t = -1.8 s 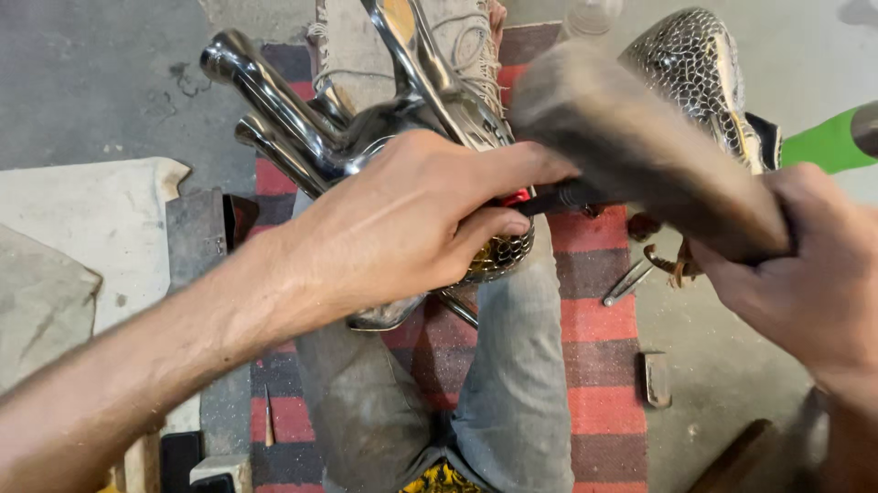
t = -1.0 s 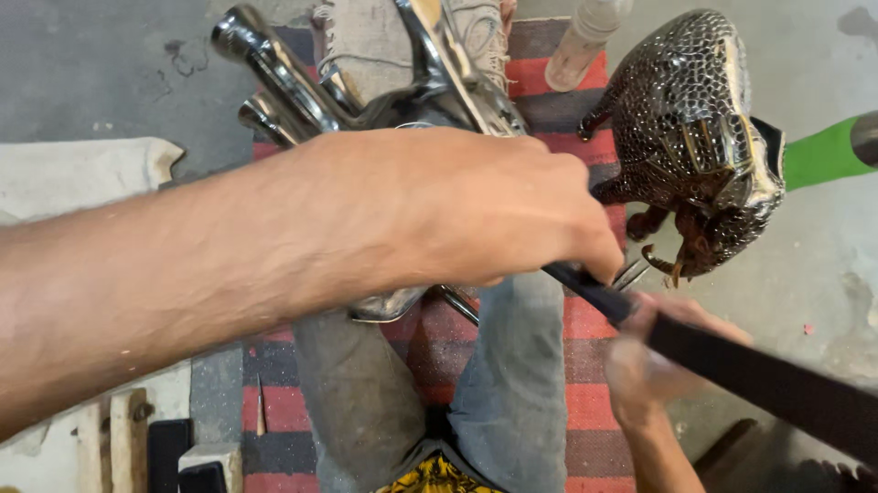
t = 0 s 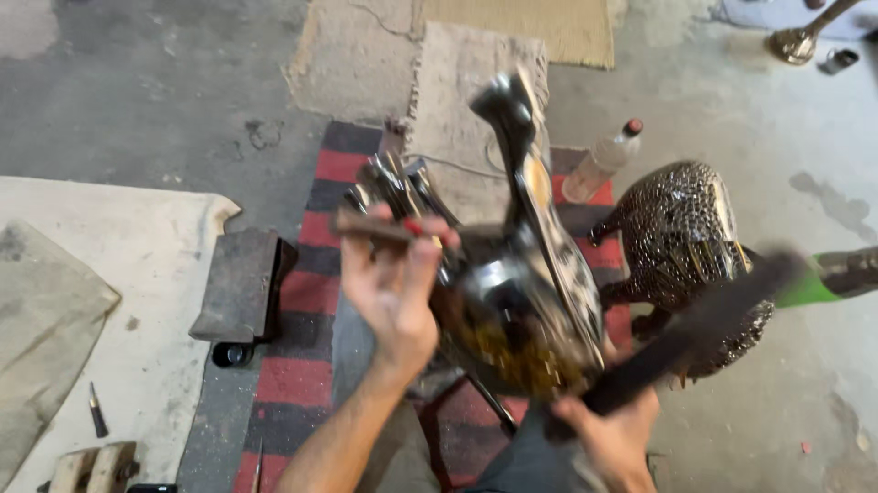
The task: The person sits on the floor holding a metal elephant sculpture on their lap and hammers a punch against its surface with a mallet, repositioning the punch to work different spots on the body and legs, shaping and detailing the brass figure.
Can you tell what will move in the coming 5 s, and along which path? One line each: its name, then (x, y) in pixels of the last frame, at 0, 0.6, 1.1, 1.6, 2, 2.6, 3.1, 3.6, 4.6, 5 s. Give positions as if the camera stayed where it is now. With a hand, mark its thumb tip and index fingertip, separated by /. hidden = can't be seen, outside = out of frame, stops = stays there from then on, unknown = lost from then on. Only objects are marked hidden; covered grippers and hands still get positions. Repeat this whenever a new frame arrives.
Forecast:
shiny metal animal sculpture with long legs: (505, 301) (518, 360) (492, 370) (516, 353) (543, 362) (554, 401) (569, 410) stops
steel punch with red band: (391, 230) (461, 253) (399, 293) (424, 243) (463, 319) (606, 345) (625, 348) (675, 408) (565, 359) (548, 355)
dark wooden mallet stick: (679, 342) (730, 441) (707, 442) (687, 442) (706, 440) (668, 443) (709, 474) outside (754, 252) (656, 232)
left hand: (427, 249)/(390, 212) (486, 275)/(473, 242) (433, 321)/(408, 274) (455, 263)/(431, 226) (483, 342)/(470, 298) (583, 383)/(614, 315) (601, 382)/(635, 322) (628, 411)/(708, 388) (572, 382)/(562, 333) (561, 378)/(541, 336)
right hand: (559, 402)/(591, 354) (549, 372)/(595, 344) (533, 378)/(573, 356) (547, 430)/(584, 411) (598, 471)/(621, 434) (608, 471)/(624, 471) outside outside/(765, 488) (831, 341)/(849, 337) (832, 327)/(847, 319)

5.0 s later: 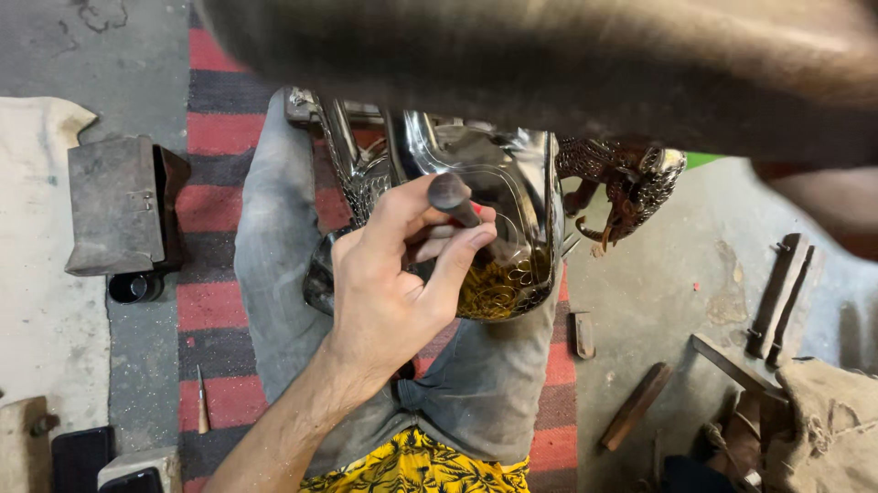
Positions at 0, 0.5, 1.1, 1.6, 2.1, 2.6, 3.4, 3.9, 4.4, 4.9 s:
steel punch with red band: (461, 207) (562, 223) (594, 195) (602, 252) (588, 215) (532, 173) (459, 184) (445, 191) (454, 200) (483, 169)
dark wooden mallet stick: (576, 68) (718, 181) (755, 254) (786, 315) (796, 241) (665, 113) (458, 69) (451, 60) (455, 130) (429, 8)
left hand: (478, 231)/(451, 186) (525, 247)/(572, 198) (537, 231)/(603, 174) (538, 252)/(618, 237) (536, 231)/(610, 191) (501, 213)/(520, 148) (470, 217)/(453, 163) (471, 208)/(437, 172) (476, 210)/(451, 183) (491, 204)/(480, 143)
right hand: (738, 148)/(753, 135) (690, 224)/(739, 209) (636, 293)/(662, 289) (703, 296)/(739, 299) (684, 248)/(698, 253) (705, 174)/(676, 149) (663, 124)/(637, 42) (672, 124)/(637, 39) (623, 125)/(587, 51) (671, 110)/(642, 38)

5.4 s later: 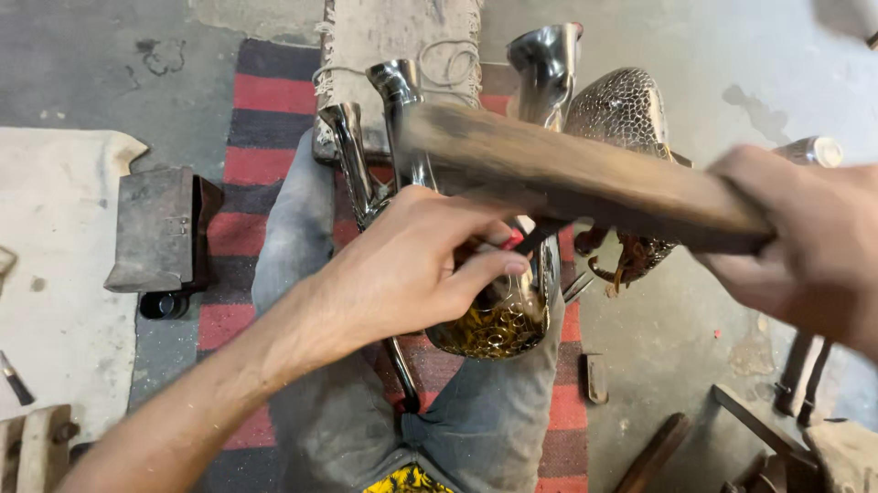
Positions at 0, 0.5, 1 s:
steel punch with red band: (539, 233) (582, 282) (572, 263)
dark wooden mallet stick: (590, 178) (796, 273) (790, 261)
left hand: (516, 263)/(542, 207) (535, 299)/(603, 264) (544, 285)/(613, 238)
right hand: (699, 230)/(712, 199) (667, 301)/(684, 314) (656, 331)/(672, 336)

